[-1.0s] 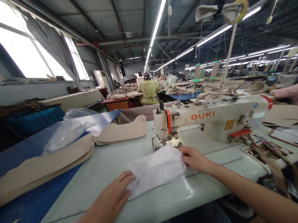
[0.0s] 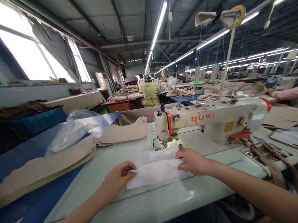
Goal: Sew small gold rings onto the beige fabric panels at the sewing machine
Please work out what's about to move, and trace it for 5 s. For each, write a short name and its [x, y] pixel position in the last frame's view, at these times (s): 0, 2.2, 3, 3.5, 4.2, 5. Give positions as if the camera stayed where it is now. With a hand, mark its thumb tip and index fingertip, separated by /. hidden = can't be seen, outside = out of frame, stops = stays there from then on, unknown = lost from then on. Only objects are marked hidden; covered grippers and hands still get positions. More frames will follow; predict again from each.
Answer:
white wrapping sheet: [156, 168] [163, 190] [162, 190] stops
small white tissue: hidden [165, 176] [165, 176] [163, 174] [162, 170] [163, 166]
right hand: [180, 167]/[178, 164] outside/[190, 213] [191, 179]/[188, 177] [184, 166]/[182, 169] [179, 159]/[172, 159] [178, 148]/[174, 150]

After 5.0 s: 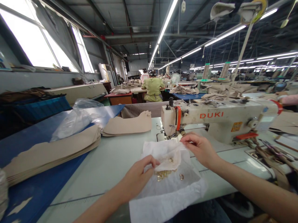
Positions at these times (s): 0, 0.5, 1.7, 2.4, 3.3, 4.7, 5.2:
white wrapping sheet: [165, 182] [165, 182] [165, 182] [165, 182] [165, 182] [165, 172] [172, 176]
small white tissue: [169, 159] [167, 161] [173, 155] [171, 148] [165, 149] hidden hidden
pile of gold rings: [164, 173] [164, 173] [164, 173] [164, 173] [164, 173] [167, 167] [169, 167]
left hand: [152, 170]/[154, 170] [148, 160]/[151, 156] [151, 180]/[160, 177] [152, 177]/[157, 173] [165, 160]/[158, 138] unknown
right hand: [185, 143]/[181, 144] [186, 152]/[179, 153] [186, 140]/[186, 144] [186, 137]/[187, 141] [171, 146]/[173, 141] [197, 190]/[186, 169] [204, 175]/[200, 180]

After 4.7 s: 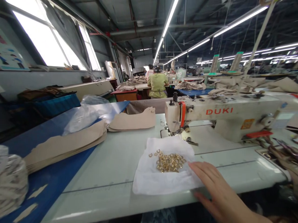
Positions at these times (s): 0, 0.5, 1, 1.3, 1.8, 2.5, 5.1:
white wrapping sheet: [168, 167] [175, 170] [181, 170] [211, 167] [218, 139] [214, 133] [205, 132]
pile of gold rings: [170, 163] [172, 163] [179, 164] [205, 161] hidden hidden [209, 131]
right hand: [201, 188]/[189, 166] [209, 173]/[204, 178] [224, 173]/[213, 172] [243, 163]/[231, 162] [213, 125]/[207, 126] [218, 153]/[212, 137] unknown

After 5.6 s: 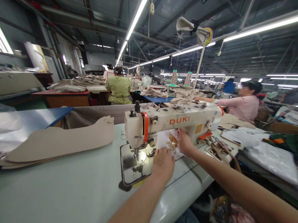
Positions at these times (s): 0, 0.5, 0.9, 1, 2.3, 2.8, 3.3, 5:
left hand: [172, 156]/[171, 154] [172, 156]/[171, 153] [172, 156]/[170, 152] [173, 154]/[169, 150] outside outside outside unknown
right hand: [174, 137]/[175, 133] [172, 136]/[172, 132] [176, 144]/[173, 138] [174, 145]/[172, 137] unknown

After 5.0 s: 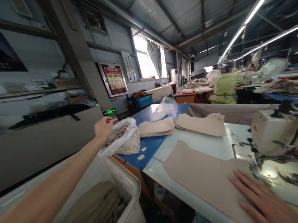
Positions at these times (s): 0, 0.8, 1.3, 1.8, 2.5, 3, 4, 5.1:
small beige fabric strip: [113, 120] [241, 156] [247, 157] [246, 156] [257, 165] [255, 163] [255, 163] [255, 168]
small gold ring: hidden hidden hidden hidden [289, 168] [267, 162] [264, 164] [257, 168]
left hand: [114, 120]/[114, 120] [246, 160]/[243, 162] [251, 159]/[248, 161] [252, 159]/[249, 161] [262, 168]/[258, 167] [254, 164]/[254, 167] [260, 164]/[251, 163] [251, 170]/[248, 168]
right hand: [242, 204]/[231, 179] outside outside outside [293, 171]/[287, 173] [273, 165]/[267, 162] [272, 167]/[264, 166] [255, 176]/[258, 169]

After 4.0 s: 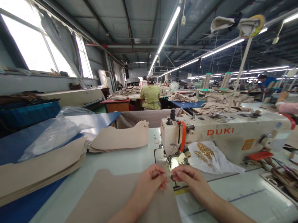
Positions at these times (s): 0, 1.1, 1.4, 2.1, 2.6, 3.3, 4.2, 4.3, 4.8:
beige fabric panel: [121, 198] [121, 198] [121, 198] [121, 198] [121, 198] [121, 198] [126, 210] [127, 208] [127, 205]
small beige fabric strip: [167, 174] [167, 180] [168, 178] [170, 178] [170, 177] [168, 177] [172, 173] [173, 176] [171, 173]
small gold ring: [172, 172] [168, 180] [169, 179] [171, 178] [169, 179] [164, 178] hidden hidden hidden
left hand: [169, 174]/[165, 175] [165, 183]/[163, 182] [168, 181]/[164, 181] [172, 180]/[166, 179] [169, 181]/[167, 179] [160, 192]/[161, 173] [168, 177]/[170, 184] stops
right hand: [175, 174]/[172, 173] [167, 192]/[169, 180] [172, 182]/[174, 184] [169, 180]/[175, 179] [174, 181]/[172, 183] [171, 181]/[171, 183] [178, 175]/[176, 180] [182, 185]/[181, 190] [175, 194]/[174, 193]

